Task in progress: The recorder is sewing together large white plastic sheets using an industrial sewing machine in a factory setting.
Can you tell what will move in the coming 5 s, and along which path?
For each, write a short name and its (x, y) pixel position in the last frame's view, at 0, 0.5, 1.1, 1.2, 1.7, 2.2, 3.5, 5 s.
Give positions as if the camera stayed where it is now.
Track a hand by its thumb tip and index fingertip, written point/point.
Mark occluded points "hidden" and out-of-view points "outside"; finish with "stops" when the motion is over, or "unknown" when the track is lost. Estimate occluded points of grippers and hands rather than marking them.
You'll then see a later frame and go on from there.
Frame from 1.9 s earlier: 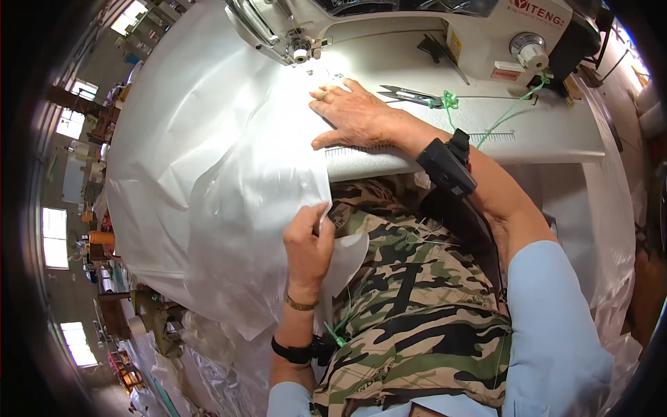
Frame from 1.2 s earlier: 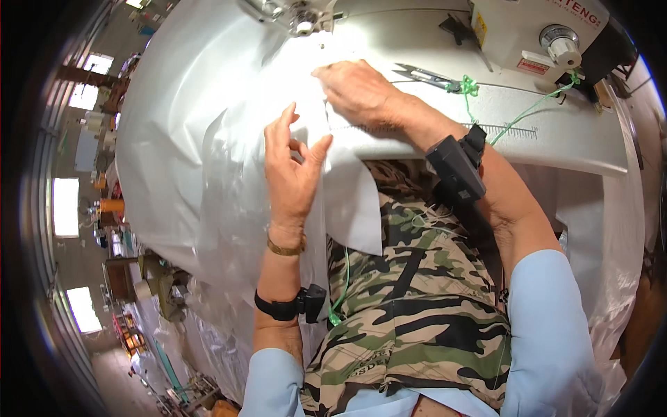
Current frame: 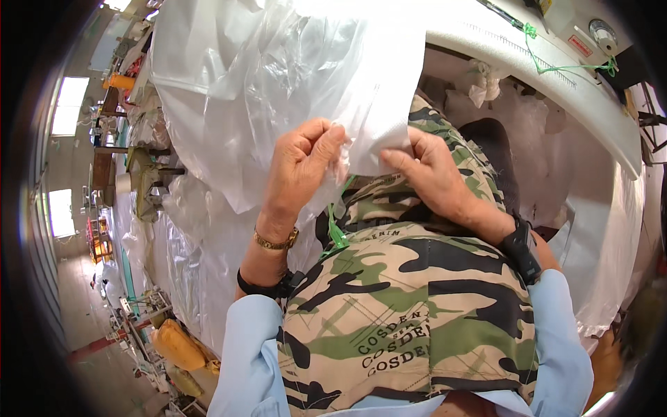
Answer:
large white woven plastic sheet: (255, 83) (265, 110) (266, 113) (265, 112) (266, 111) (268, 88) (261, 92) (256, 107)
clear plastic film sheet: (302, 78) (311, 97) (314, 110) (314, 103) (313, 101) (320, 80) (316, 92) (304, 114)
left hand: (341, 130)/(348, 139) (326, 121)/(345, 142) (334, 179)/(326, 178) (332, 176)/(324, 169) (355, 149)/(356, 134) (372, 150)/(357, 146) (387, 173)/(391, 167) (385, 223)/(388, 157)
right hand: (382, 152)/(378, 148) (349, 188)/(360, 191) (355, 203)/(361, 208) (353, 204)/(360, 208) (351, 160)/(350, 173) (350, 190)/(351, 192) (400, 167)/(383, 168) (359, 155)/(349, 148)

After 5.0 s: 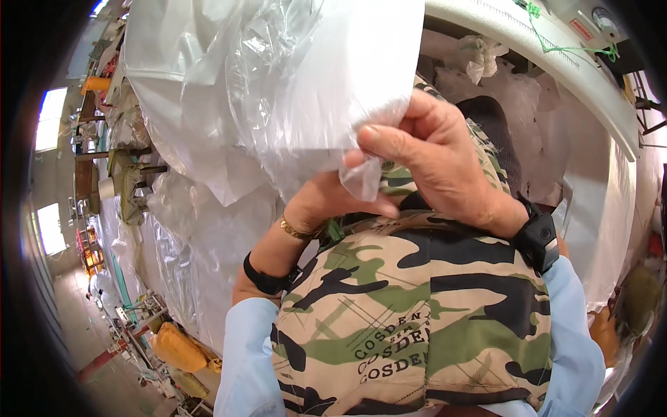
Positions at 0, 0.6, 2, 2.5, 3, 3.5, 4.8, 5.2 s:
large white woven plastic sheet: (240, 83) (255, 70) (249, 45) outside outside outside outside outside
clear plastic film sheet: (297, 89) (322, 87) (319, 52) (326, 30) (321, 7) outside outside outside
left hand: (395, 209)/(391, 135) (363, 121)/(386, 127) (376, 165)/(392, 150) (373, 158)/(383, 153) (350, 139)/(362, 139) (351, 58)/(371, 50) outside outside
right hand: (369, 132)/(355, 125) (392, 167)/(407, 173) (377, 116)/(367, 128) (411, 19)/(425, 24) outside outside outside outside

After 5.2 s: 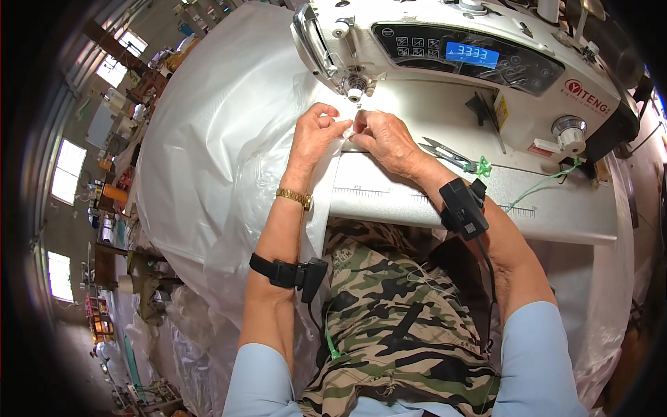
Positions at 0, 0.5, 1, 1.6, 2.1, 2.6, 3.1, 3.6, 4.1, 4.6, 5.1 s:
large white woven plastic sheet: (221, 162) (218, 163) (218, 165) (217, 170) (217, 169) (221, 168) (225, 178) (224, 181) (233, 157) (245, 167) (230, 178)
clear plastic film sheet: (273, 188) (268, 193) (270, 188) (268, 191) (265, 188) (274, 186) (274, 188) (283, 191) (290, 169) (296, 176) (277, 180)
left hand: (348, 119)/(345, 124) (348, 143)/(348, 138) (350, 132)/(340, 134) (351, 133)/(347, 131) (346, 137)/(348, 134) (344, 128)/(351, 125) (346, 124)/(353, 121) (340, 118)/(347, 115) (211, 134)/(207, 115) (220, 144)/(221, 140) (201, 176)/(201, 171)
right hand: (355, 137)/(359, 132) (357, 132)/(360, 131) (362, 133)/(369, 131) (367, 137)/(366, 135) (373, 138)/(369, 133) (375, 131)/(374, 128) (375, 129)/(376, 126) (375, 129)/(376, 122) (377, 131)/(383, 122) (382, 133)/(386, 125) (372, 139)/(383, 131)

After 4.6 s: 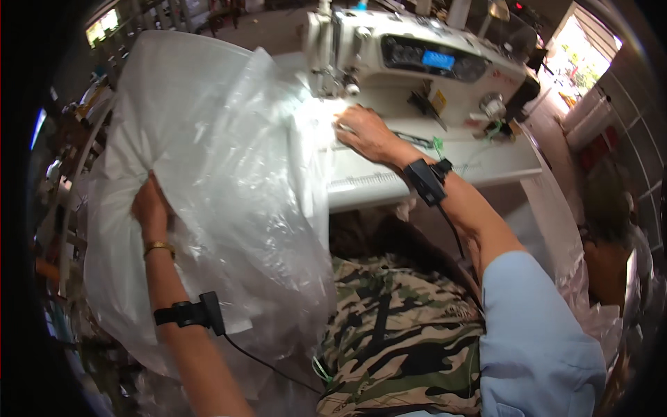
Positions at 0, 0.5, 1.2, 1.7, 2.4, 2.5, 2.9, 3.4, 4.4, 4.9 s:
large white woven plastic sheet: (193, 198) (181, 213) (180, 295) (185, 295) (201, 276) (202, 291) (210, 304) (215, 311) (217, 303) (211, 294)
clear plastic film sheet: (250, 198) (232, 206) (221, 257) (235, 245) (249, 248) (248, 252) (247, 262) (250, 268) (248, 262) (246, 251)
left hand: (153, 181)/(153, 178) (137, 223)/(135, 219) unknown
right hand: (338, 136)/(338, 129) (331, 142)/(336, 135) (327, 242)/(323, 249) (331, 297)/(332, 307) (335, 308)/(335, 317) (328, 306)/(328, 316) (332, 312)/(331, 315) (334, 315)/(331, 316) (343, 323)/(349, 316) (328, 150)/(315, 153)

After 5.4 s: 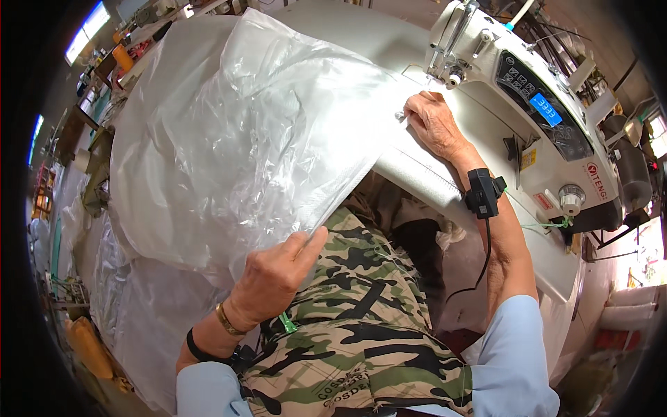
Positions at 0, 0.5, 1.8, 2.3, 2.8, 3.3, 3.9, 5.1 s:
large white woven plastic sheet: (235, 146) (234, 146) (277, 107) (260, 124) (234, 143) (243, 128) (238, 159) (255, 164)
clear plastic film sheet: (287, 141) (291, 136) (320, 110) (318, 125) (306, 137) (294, 150) (255, 151) (265, 135)
left hand: (299, 260)/(321, 227) (313, 246)/(321, 223) (387, 137)/(383, 137) (347, 220)/(340, 164) (269, 230)/(265, 223) (75, 228)/(74, 217) (160, 231)/(153, 193) (302, 190)/(315, 180)
right hand: (412, 114)/(413, 114) (405, 113)/(407, 105) (396, 128)/(402, 112) (409, 119)/(410, 104) (415, 116)/(422, 92) (410, 121)/(422, 92) (417, 116)/(427, 91) (328, 250)/(319, 230)

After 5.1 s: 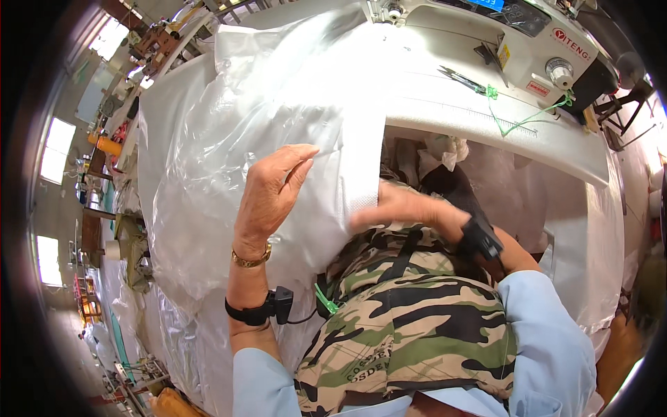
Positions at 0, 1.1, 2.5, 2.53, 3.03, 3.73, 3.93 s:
large white woven plastic sheet: (261, 162) (279, 170) (263, 188) (258, 184) (252, 177) (260, 184) (257, 174)
clear plastic film sheet: (255, 130) (249, 129) (270, 168) (270, 163) (267, 164) (275, 174) (272, 161)
left hand: (307, 162)/(315, 149) (323, 182)/(320, 178) (341, 213)/(340, 210) (330, 211)/(328, 206) (353, 236)/(356, 229) (358, 243)/(362, 208) (349, 245)/(353, 209)
right hand: (355, 209)/(342, 197) (391, 236)/(384, 238) (364, 212)/(363, 207) (360, 182)/(358, 179) (365, 214)/(357, 205) (379, 83)/(375, 81) (375, 85)/(368, 80)

